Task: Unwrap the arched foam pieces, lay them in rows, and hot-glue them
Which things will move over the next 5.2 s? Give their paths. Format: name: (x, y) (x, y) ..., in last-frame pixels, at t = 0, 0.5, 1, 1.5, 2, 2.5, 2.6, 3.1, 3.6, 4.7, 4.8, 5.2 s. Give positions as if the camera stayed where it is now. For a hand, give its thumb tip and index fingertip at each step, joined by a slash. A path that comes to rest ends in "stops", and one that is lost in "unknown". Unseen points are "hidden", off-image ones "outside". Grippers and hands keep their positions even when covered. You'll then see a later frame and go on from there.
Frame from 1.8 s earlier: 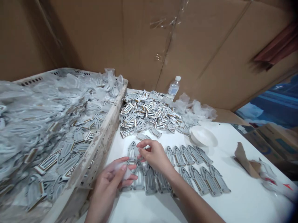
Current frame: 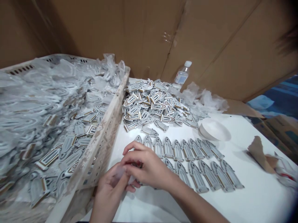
translucent arched sheet: hidden hidden hidden hidden hidden hidden (136, 165) (137, 172) (155, 140) (158, 140) (160, 145) (159, 147)
left hand: (132, 169)/(133, 165) (131, 169)/(130, 162) (132, 169)/(130, 162) (133, 169)/(131, 162) (135, 171)/(127, 162) stops
right hand: (128, 166)/(121, 168) (157, 138)/(150, 137) (153, 142)/(145, 142) (150, 142)/(143, 139) (131, 170)/(127, 162) (134, 163)/(133, 165) (137, 159)/(135, 161) (136, 164)/(133, 159) (153, 137)/(151, 135) (161, 135)/(161, 134) (164, 139)/(164, 138) (163, 143)/(160, 140)

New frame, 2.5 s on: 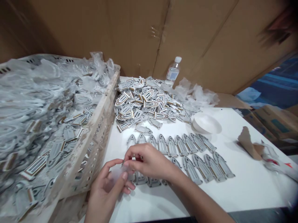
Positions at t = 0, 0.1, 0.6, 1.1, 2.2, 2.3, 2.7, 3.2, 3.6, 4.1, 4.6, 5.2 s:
translucent arched sheet: hidden (129, 165) (130, 173) (148, 138) (151, 138) (154, 143) (153, 145) (153, 146) (153, 146) (153, 146) hidden hidden
left hand: (129, 169)/(121, 161) (130, 170)/(121, 161) (129, 171)/(120, 162) (130, 170)/(122, 163) (130, 171)/(122, 163) (130, 172)/(122, 162) (129, 172)/(121, 162) (129, 173)/(120, 162) (130, 174)/(121, 162) (130, 174)/(121, 163) (132, 173)/(123, 162) (135, 174)/(124, 162)
right hand: (127, 163)/(126, 165) (129, 159)/(128, 161) (129, 164)/(125, 159) (146, 135)/(144, 133) (154, 133)/(154, 132) (157, 136)/(157, 135) (156, 140)/(154, 138) (154, 140)/(150, 137) (155, 141)/(149, 140) (154, 147)/(151, 139) (138, 155)/(137, 150) (131, 165)/(127, 169)

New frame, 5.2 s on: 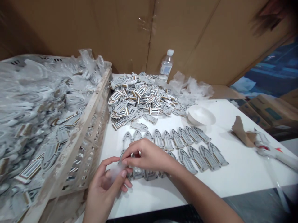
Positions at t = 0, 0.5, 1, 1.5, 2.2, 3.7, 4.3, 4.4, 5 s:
translucent arched sheet: hidden (150, 135) (158, 130) (159, 140) stops
right hand: (126, 161)/(122, 165) (153, 130)/(154, 134) (160, 127)/(160, 131) (164, 135)/(156, 138) (157, 139)/(153, 135) (169, 130)/(161, 128) (182, 139)/(173, 136) (180, 139)/(172, 136) (180, 147)/(170, 143)

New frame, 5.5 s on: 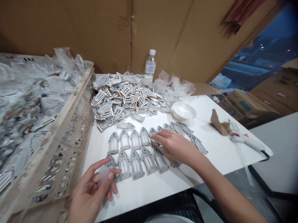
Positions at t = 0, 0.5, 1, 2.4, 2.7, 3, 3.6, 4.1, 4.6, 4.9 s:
stack of translucent sheets: (104, 174) (104, 174) (104, 174) (112, 183) (129, 179) (159, 152) (180, 124) (177, 127) stops
left hand: (115, 172)/(109, 159) (115, 175)/(108, 159) (114, 175)/(108, 160) (125, 179)/(107, 157) unknown
right hand: (167, 143)/(154, 140) (176, 134)/(168, 133) (169, 136)/(163, 139) (139, 175)/(137, 163) (137, 182)/(136, 179) (161, 152)/(159, 154) (182, 119)/(182, 125) (181, 123)/(181, 129) stops

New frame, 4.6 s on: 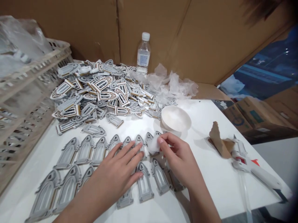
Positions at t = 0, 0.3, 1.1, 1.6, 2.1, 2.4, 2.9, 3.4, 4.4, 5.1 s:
stack of translucent sheets: (154, 145) (154, 144) (151, 148) (140, 165) (138, 157) (136, 154) (133, 154) (135, 154) stops
translucent arched sheet: hidden hidden hidden hidden hidden (155, 141) (151, 146) (151, 146) (150, 147) (150, 149)
left hand: (143, 171)/(145, 155) (136, 167)/(139, 151) (134, 167)/(140, 149) (142, 169)/(144, 148) (140, 161)/(143, 159) (138, 156)/(138, 155) (137, 158)/(134, 152) (137, 159)/(135, 155) stops
right hand: (159, 138)/(158, 148) (159, 139)/(158, 147) (155, 142)/(154, 150) (144, 160)/(134, 159) (146, 158)/(142, 150) (160, 141)/(158, 138) (158, 145)/(151, 143) (156, 145)/(149, 138) (156, 146)/(150, 143) (158, 141)/(158, 142)

